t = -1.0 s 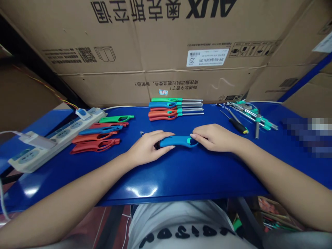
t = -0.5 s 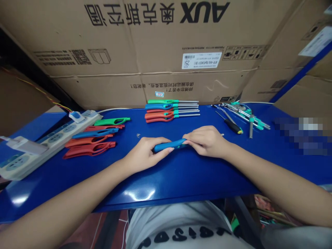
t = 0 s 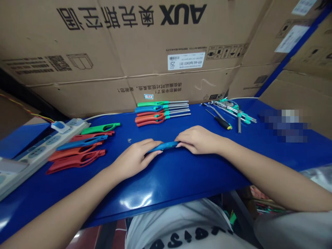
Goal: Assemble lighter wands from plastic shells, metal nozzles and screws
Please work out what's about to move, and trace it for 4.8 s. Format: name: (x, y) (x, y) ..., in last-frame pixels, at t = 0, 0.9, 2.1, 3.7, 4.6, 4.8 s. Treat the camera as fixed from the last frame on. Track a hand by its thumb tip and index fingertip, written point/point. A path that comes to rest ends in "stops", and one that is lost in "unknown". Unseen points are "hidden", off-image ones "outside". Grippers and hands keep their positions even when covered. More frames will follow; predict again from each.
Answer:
blue lighter wand: (169, 145) (163, 135) (167, 145) (173, 149) (169, 154) (170, 154)
black and yellow screwdriver: (221, 121) (221, 121) (221, 121) (219, 112) (141, 124) (140, 126)
left hand: (161, 153)/(166, 146) (154, 142)/(155, 137) (158, 153)/(158, 147) (158, 160)/(162, 153) (164, 164)/(168, 154) (164, 164)/(168, 154)
right hand: (178, 146)/(177, 145) (188, 131)/(186, 131) (179, 142)/(176, 142) (218, 114)/(222, 112) (147, 115)/(151, 122) (146, 116)/(149, 123)

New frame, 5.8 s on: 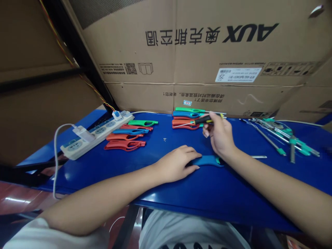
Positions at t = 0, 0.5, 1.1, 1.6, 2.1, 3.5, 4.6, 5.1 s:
blue lighter wand: (209, 160) (217, 160) (218, 158) (219, 159) (219, 158) (210, 159) (206, 160) (204, 162)
black and yellow screwdriver: (202, 120) (234, 127) (235, 128) (238, 129) (241, 130) (232, 132) (225, 134) (232, 139)
left hand: (200, 168)/(205, 158) (205, 160)/(204, 149) (202, 153)/(202, 153) (203, 156)/(203, 156) (203, 159)/(203, 159) (202, 169)/(205, 154) (201, 166)/(203, 160) (202, 167)/(205, 161)
right hand: (210, 111)/(203, 118) (239, 110)/(230, 125) (236, 111)/(228, 126) (238, 112)/(231, 125) (239, 115)/(232, 124) (209, 141)/(216, 116) (203, 144)/(205, 117) (201, 147)/(203, 122)

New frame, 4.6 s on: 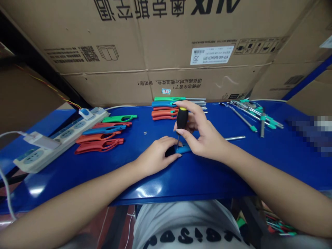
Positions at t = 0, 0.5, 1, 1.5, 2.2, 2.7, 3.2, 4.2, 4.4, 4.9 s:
blue lighter wand: (186, 149) (184, 151) (191, 148) stops
black and yellow screwdriver: (182, 120) (182, 126) (188, 121) (187, 120) (187, 124) (187, 120) (188, 123) (186, 123) (187, 121) (193, 126)
right hand: (178, 133)/(175, 105) (175, 138)/(172, 110) (183, 125)/(179, 104) (190, 117)/(178, 101) (189, 120)/(179, 105) (189, 118)/(178, 101) (185, 123)/(179, 109) (186, 121)/(179, 104) (183, 126)/(179, 106) (183, 134)/(182, 113)

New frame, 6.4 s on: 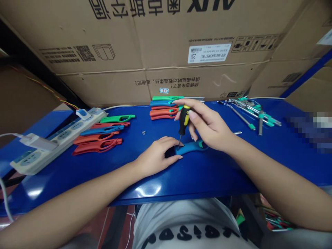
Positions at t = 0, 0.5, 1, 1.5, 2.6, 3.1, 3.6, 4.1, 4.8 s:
blue lighter wand: (191, 147) (191, 146) (191, 147) (190, 148) (187, 149) (186, 148) (185, 142) (169, 122) (169, 122)
black and yellow screwdriver: (184, 121) (184, 123) (185, 126) (184, 126) (183, 129) (187, 131) (224, 95) (240, 99) (229, 111)
left hand: (183, 157)/(184, 148) (183, 158)/(185, 149) (183, 157)/(185, 148) (183, 158)/(185, 148) (182, 157)/(183, 149) (182, 156)/(180, 150) (166, 149)/(173, 139) (154, 128)/(153, 121) (155, 126)/(150, 119)
right hand: (190, 116)/(176, 104) (184, 119)/(176, 107) (185, 125)/(174, 112) (183, 128)/(173, 114) (177, 135)/(172, 125) (184, 128)/(169, 122) (216, 96)/(217, 93) (235, 98)/(233, 97) (224, 118)/(225, 114)

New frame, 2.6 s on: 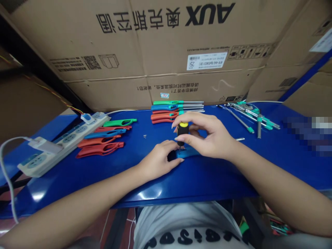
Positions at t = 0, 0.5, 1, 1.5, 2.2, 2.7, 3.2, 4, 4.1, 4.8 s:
blue lighter wand: (188, 152) (187, 151) (186, 145) (170, 126) stops
black and yellow screwdriver: (182, 132) (186, 135) (223, 100) (239, 103) (229, 115) (230, 115) (230, 112) hidden hidden (231, 119)
green plastic shell half: (120, 122) (120, 122) (120, 122) (120, 122) (120, 122) (120, 122) (122, 121) (130, 117) (130, 114) (184, 147)
green plastic shell half: (120, 124) (120, 124) (120, 124) (120, 124) (120, 124) (120, 124) (122, 122) (130, 118) (130, 115) (185, 150)
left hand: (183, 160)/(184, 152) (183, 159)/(180, 153) (167, 152)/(173, 143) (155, 131)/(155, 124) (156, 130)/(151, 123) (155, 127)/(147, 120) (128, 123)/(124, 124) (130, 120)/(128, 121) (128, 117)/(127, 118) (187, 158)/(190, 157)
right hand: (177, 139)/(172, 129) (183, 131)/(169, 126) (214, 101)/(215, 99) (233, 103)/(231, 102) (224, 121)/(225, 118) (226, 120)/(227, 115) (225, 114)/(228, 113) (213, 116)/(213, 117) (213, 116)/(212, 116) (193, 157)/(191, 154)

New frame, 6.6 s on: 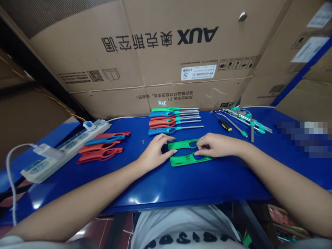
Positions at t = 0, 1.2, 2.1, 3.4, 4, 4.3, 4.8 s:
green plastic shell half: (184, 145) (177, 145) stops
metal nozzle with teal collar and wires: (252, 131) hidden (234, 103) (187, 139) (186, 143) (185, 143) (184, 145)
left hand: (176, 150)/(177, 140) (175, 158)/(178, 153) (173, 163)/(178, 154) (174, 145)/(173, 150) (173, 146)/(172, 149) (173, 146)/(174, 150) (175, 150)/(177, 154)

